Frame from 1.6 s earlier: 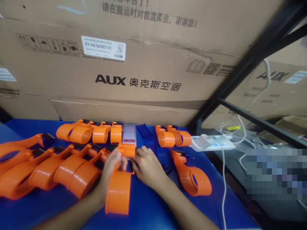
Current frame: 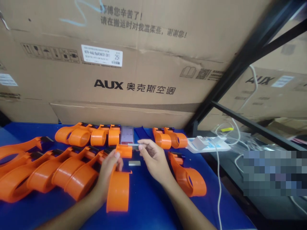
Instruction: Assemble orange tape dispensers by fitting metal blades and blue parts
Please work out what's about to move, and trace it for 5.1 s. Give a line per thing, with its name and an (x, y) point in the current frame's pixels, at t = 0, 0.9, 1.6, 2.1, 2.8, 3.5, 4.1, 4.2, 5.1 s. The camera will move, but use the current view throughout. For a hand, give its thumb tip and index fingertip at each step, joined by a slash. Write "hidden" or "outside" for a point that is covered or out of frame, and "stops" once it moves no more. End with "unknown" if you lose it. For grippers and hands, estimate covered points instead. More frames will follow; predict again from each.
orange tape dispenser: (119, 181) (123, 183) (122, 205) (125, 200) (125, 191) (122, 196) (123, 197) (123, 197) (120, 187)
small metal blade: (135, 147) (125, 147) (131, 159) (131, 154) (129, 154) (127, 153) (129, 154) (129, 154) (120, 147)
black plastic blade cover: hidden hidden (112, 152) (117, 152) (125, 153) (128, 158) (130, 158) (130, 158) (122, 150)
small blue plastic side cap: (161, 171) (161, 171) (161, 171) (161, 171) hidden hidden hidden hidden (137, 153)
left hand: (119, 151)/(121, 168) (120, 150)/(118, 167) (124, 166)/(133, 170) (123, 161)/(128, 170) (124, 155)/(126, 160) (128, 156)/(126, 165) (129, 156)/(125, 166) (129, 157)/(125, 167) (120, 150)/(122, 158)
right hand: (140, 145)/(138, 143) (133, 153)/(128, 148) (118, 168)/(114, 158) (121, 164)/(121, 164) (132, 159)/(126, 151) (153, 146)/(147, 140) (161, 173)/(159, 171) (157, 172)/(157, 170) (142, 154)/(134, 141)

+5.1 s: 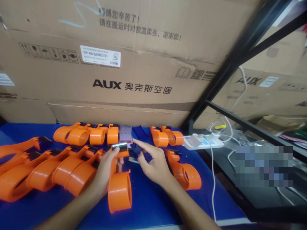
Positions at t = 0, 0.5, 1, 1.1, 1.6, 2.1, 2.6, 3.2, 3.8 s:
orange tape dispenser: (120, 183) (121, 184) (125, 188) (125, 186) (125, 188) (125, 187) (122, 199) stops
small metal blade: (119, 145) (121, 146) (122, 148) (122, 146) (122, 148) (121, 147) (129, 153) hidden hidden
black plastic blade cover: (121, 148) (123, 150) (123, 152) (122, 150) (122, 152) (121, 151) (128, 157) (128, 161) (128, 160)
small blue plastic side cap: (136, 149) (133, 152) (133, 153) (133, 153) (132, 156) (129, 154) (136, 160) (132, 167) (131, 166)
left hand: (119, 147)/(121, 156) (121, 148)/(124, 159) (128, 154)/(125, 153) (127, 154)/(125, 152) (128, 154)/(126, 152) (126, 153)/(125, 151) (132, 163)/(127, 144) (138, 174)/(137, 151) (138, 173)/(138, 149)
right hand: (141, 151)/(133, 139) (138, 152)/(135, 142) (137, 156)/(131, 144) (135, 157)/(131, 146) (134, 158)/(133, 157) (134, 160)/(131, 157) (137, 156)/(129, 147) (134, 165)/(132, 153) (133, 164)/(135, 156)

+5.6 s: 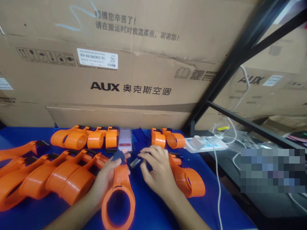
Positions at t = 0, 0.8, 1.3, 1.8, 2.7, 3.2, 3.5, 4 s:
orange tape dispenser: (119, 197) (118, 199) (132, 184) (131, 171) (118, 161) (118, 161) (118, 161) (142, 170)
small blue plastic side cap: (118, 158) (117, 164) hidden hidden hidden hidden hidden (143, 140)
translucent blue plastic flap: hidden (138, 159) (139, 153) (135, 157) (133, 164) (132, 166) (132, 166) (138, 152)
left hand: (122, 158)/(127, 151) (118, 165)/(125, 150) (119, 160)/(120, 145) (122, 160)/(117, 143) (125, 161)/(116, 147) (124, 161)/(115, 154) (123, 159)/(115, 152) (132, 180)/(126, 148)
right hand: (145, 159)/(138, 156) (146, 152)/(138, 143) (142, 160)/(138, 143) (135, 164)/(133, 149) (136, 172)/(132, 152) (136, 173)/(132, 158) (134, 174)/(131, 157) (144, 150)/(140, 158)

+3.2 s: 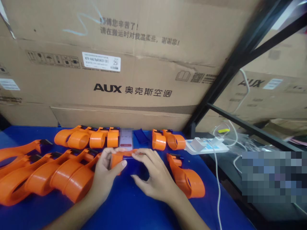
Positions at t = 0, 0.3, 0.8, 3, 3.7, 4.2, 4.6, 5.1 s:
orange tape dispenser: (120, 160) (120, 159) (143, 168) (81, 186) stops
orange tape dispenser: (82, 180) (82, 180) (82, 180) (137, 188) (135, 185) (125, 184) (123, 186) (120, 188)
small metal blade: hidden hidden hidden hidden hidden (136, 164) (137, 155) (141, 153)
black plastic blade cover: hidden hidden (135, 137) (101, 160) stops
translucent blue plastic flap: (133, 165) (132, 166) (139, 152) hidden hidden hidden hidden hidden
left hand: (125, 160)/(116, 153) (124, 158)/(116, 152) (133, 179)/(127, 148) (129, 206)/(122, 172) (121, 165)/(123, 158) (127, 159)/(125, 158) unknown
right hand: (137, 172)/(133, 157) (135, 173)/(132, 156) (144, 150)/(141, 158) (146, 150)/(141, 150) (143, 149)/(142, 151) (141, 163)/(137, 160) (140, 157)/(139, 160) (142, 151)/(139, 152)

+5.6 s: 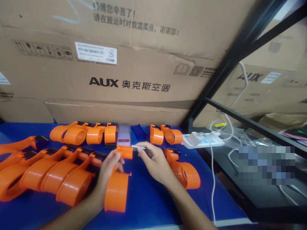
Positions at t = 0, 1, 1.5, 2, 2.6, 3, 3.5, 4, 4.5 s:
orange tape dispenser: (117, 183) (119, 182) (121, 185) (118, 194) (117, 192) (117, 189) stops
small metal blade: (138, 147) (133, 147) (127, 147) (125, 150) (127, 152) (126, 150) stops
black plastic blade cover: (109, 146) (109, 146) (109, 146) (109, 146) (109, 146) (109, 146) (111, 150) (108, 150) (121, 143)
left hand: (120, 152)/(121, 156) (120, 151)/(119, 159) (123, 154)/(121, 164) (119, 156)/(124, 157) (119, 160)/(126, 159) (119, 156)/(126, 156) (119, 156)/(126, 155) (121, 156)/(127, 156) (120, 154)/(124, 155)
right hand: (139, 148)/(134, 146) (138, 148)/(138, 149) (134, 152)/(133, 152) (133, 154)/(127, 148) (117, 152)/(117, 148) (116, 153)/(116, 154) (112, 157)/(115, 160) (113, 157)/(114, 158) (124, 145)/(122, 142)

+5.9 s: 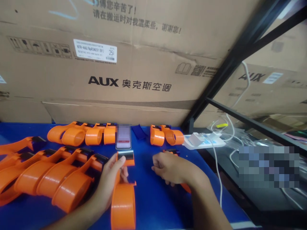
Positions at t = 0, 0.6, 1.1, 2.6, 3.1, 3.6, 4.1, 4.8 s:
orange tape dispenser: (123, 195) (121, 192) (121, 189) (127, 180) (127, 184) (125, 186) (124, 187) (124, 190)
small metal blade: (126, 152) (121, 149) (120, 149) (120, 147) (117, 149) stops
black plastic blade cover: (127, 156) (123, 154) (122, 153) (121, 152) (117, 154) (117, 155) stops
small blue plastic side cap: (157, 165) (143, 157) (136, 155) (131, 151) (130, 149) (128, 155) (125, 156) (126, 161)
left hand: (125, 156)/(125, 161) (122, 154)/(120, 157) (121, 152)/(119, 155) (118, 148)/(122, 148) (124, 153)/(121, 147) (125, 155)/(121, 148) (123, 156)/(121, 148) (124, 157)/(123, 153)
right hand: (153, 167)/(159, 170) (142, 159)/(141, 161) (136, 159)/(136, 154) (130, 153)/(123, 151) (132, 147)/(133, 143) (129, 158)/(132, 154) (128, 156)/(132, 156) (132, 160)/(132, 163)

